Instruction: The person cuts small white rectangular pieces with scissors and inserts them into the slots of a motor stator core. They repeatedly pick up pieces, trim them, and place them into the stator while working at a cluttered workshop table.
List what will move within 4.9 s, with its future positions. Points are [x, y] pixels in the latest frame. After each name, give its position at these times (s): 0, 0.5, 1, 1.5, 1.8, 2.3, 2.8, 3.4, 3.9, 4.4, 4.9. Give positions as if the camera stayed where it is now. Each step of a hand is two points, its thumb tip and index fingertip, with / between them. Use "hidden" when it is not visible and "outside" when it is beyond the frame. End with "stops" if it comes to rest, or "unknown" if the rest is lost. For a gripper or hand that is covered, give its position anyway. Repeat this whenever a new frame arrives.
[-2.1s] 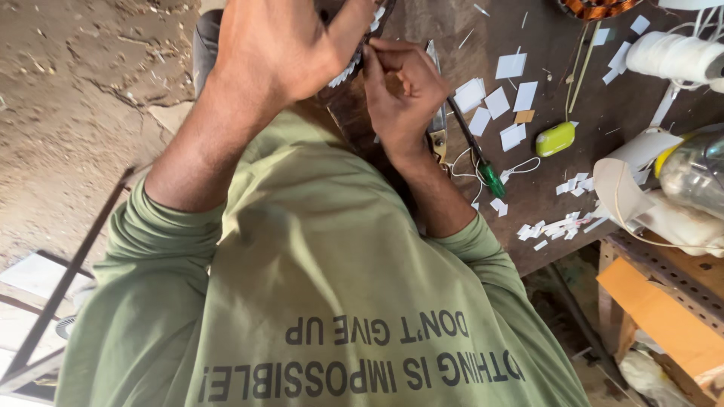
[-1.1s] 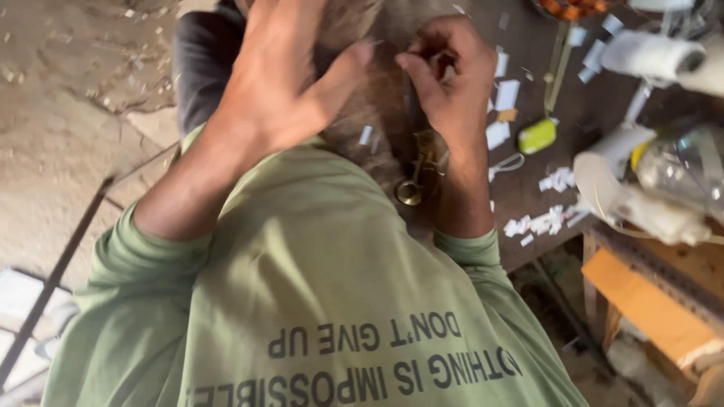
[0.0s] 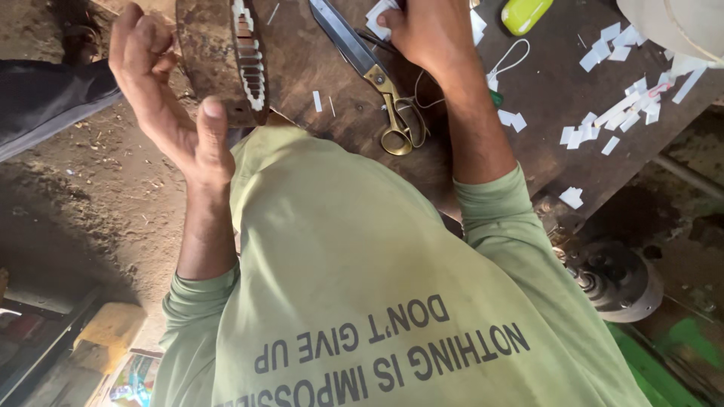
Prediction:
brass-handled scissors: [377, 79] [377, 79] [377, 79] [368, 76] [379, 78] [381, 145] [362, 148] [359, 153] [355, 157] [353, 158] [363, 141]
small white paper piece: [382, 16] [390, 6] [413, 0] [316, 72] [278, 65] [255, 49] [236, 75] [232, 77] [229, 77] [229, 78] [239, 61]
left hand: [215, 107]/[144, 24] [236, 86]/[190, 42] [336, 98]/[326, 58] [328, 79]/[323, 45] [277, 60]/[290, 37] [233, 31]/[251, 10] [276, 81]/[263, 63] [274, 80]/[261, 62] [276, 79]/[261, 67] [275, 82]/[261, 60] [267, 59]/[263, 40]
right hand: [385, 16]/[399, 1] [402, 3]/[402, 2] [401, 12]/outside [373, 121]/[379, 108] [399, 131]/[399, 107] [457, 179]/[402, 189] [428, 193]/[386, 190] [416, 199]/[391, 193] [435, 192]/[392, 191] [417, 199]/[395, 190] [407, 189]/[406, 179]

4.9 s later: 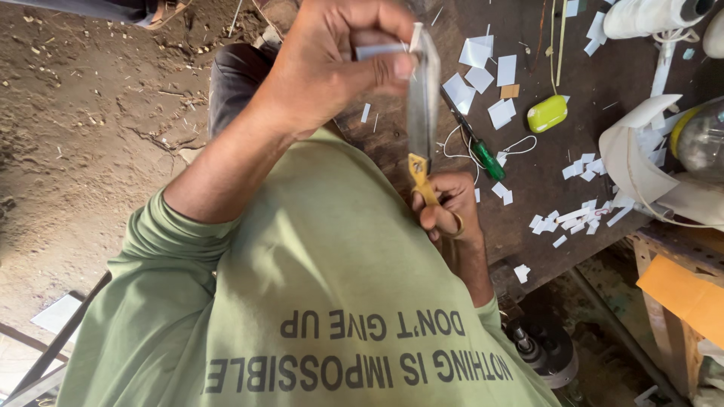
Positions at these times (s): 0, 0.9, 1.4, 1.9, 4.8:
brass-handled scissors: [419, 162] [424, 108] stops
small white paper piece: [380, 51] [400, 132] [377, 145] [377, 137] hidden
left hand: [407, 61]/[411, 45] [393, 159]/[384, 117] [357, 138]/[359, 138] [370, 154]/[364, 138] unknown
right hand: [429, 217]/[422, 209] [418, 134]/[423, 126] [379, 177]/[398, 149] [380, 151]/[391, 145] [415, 25]/[433, 25]

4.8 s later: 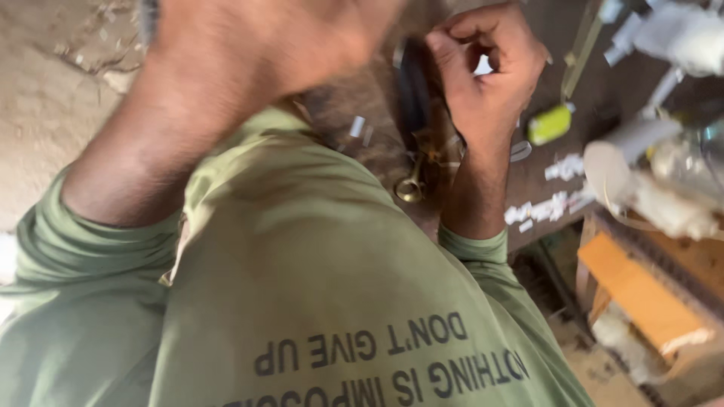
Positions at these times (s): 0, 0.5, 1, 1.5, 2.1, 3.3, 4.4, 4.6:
brass-handled scissors: [421, 130] [421, 130] [421, 130] [437, 130] [432, 188] [433, 220] [441, 149] [443, 143]
small white paper piece: hidden [509, 74] [533, 141] [509, 238] [497, 222] [457, 249] [419, 249] [416, 249]
right hand: [439, 33]/[460, 38] [475, 66]/[489, 61] [494, 117]/[503, 114] [434, 182]/[448, 169] [481, 233]/[424, 220] [456, 262]/[422, 234] [422, 185]/[436, 162] [402, 196]/[391, 179]

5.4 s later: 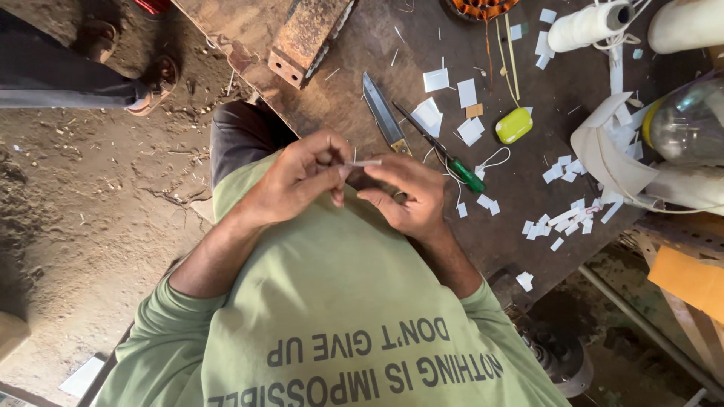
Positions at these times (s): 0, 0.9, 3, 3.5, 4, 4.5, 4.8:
rusty motor stator core: [309, 40] [309, 40] [290, 4] outside outside [106, 153] outside
small white paper piece: [362, 165] [357, 156] [337, 32] hidden hidden hidden hidden
left hand: [345, 172]/[350, 164] [344, 172]/[347, 153] outside outside [316, 4]/outside [58, 206]/[49, 190] outside
right hand: [364, 188]/[374, 169] [364, 173]/[369, 160] [338, 49]/[340, 35] [333, 29]/[347, 12] [322, 43]/outside [41, 123]/[64, 112] outside

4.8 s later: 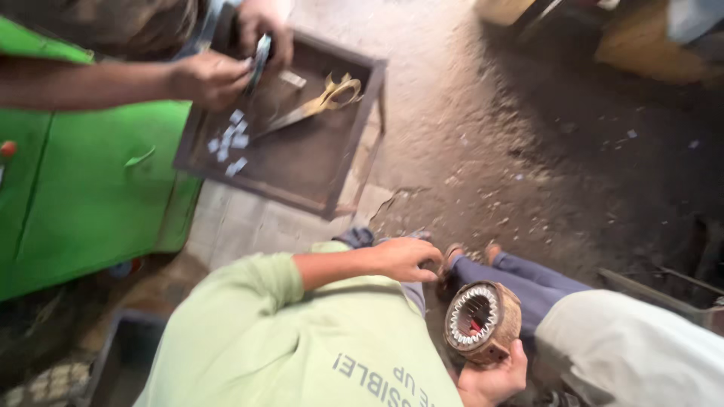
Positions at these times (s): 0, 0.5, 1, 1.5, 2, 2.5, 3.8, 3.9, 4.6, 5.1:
rusty motor stator core: [483, 320] [703, 198] outside outside outside hidden hidden hidden hidden hidden
left hand: [433, 280]/[440, 264] [476, 140]/[454, 139] outside outside [706, 35]/[680, 45] [582, 221]/[580, 228] outside outside outside outside
right hand: [521, 345]/[506, 319] [694, 205]/[687, 204] outside outside outside [663, 89]/[634, 86] outside outside outside outside

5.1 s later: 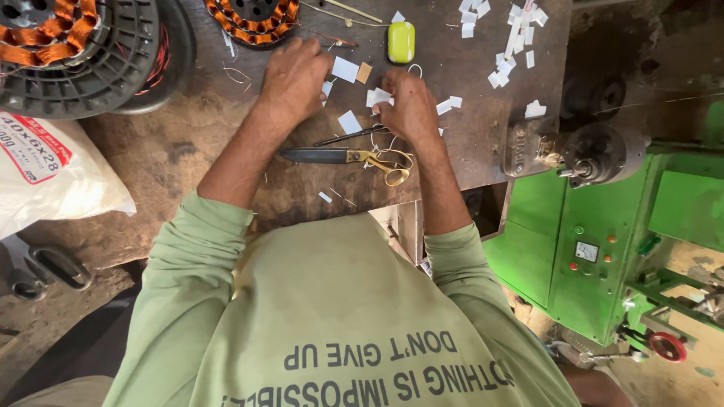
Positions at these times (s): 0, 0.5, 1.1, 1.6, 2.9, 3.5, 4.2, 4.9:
bunch of white paper pieces: [379, 98] [347, 67] [394, 111] [368, 111] hidden hidden hidden hidden
white plastic bag with red label: [54, 172] [54, 172] [54, 172] [54, 172] outside outside [223, 144] outside
left hand: [321, 95]/[323, 74] [327, 110]/[334, 97] [341, 131]/[350, 107] [343, 129]/[346, 107] outside outside [432, 294]/[455, 292] [482, 143]/[501, 121]
right hand: [377, 107]/[390, 91] [346, 76]/[354, 48] [386, 120]/[398, 111] [365, 118]/[372, 105] outside outside [312, 334]/[348, 186] outside

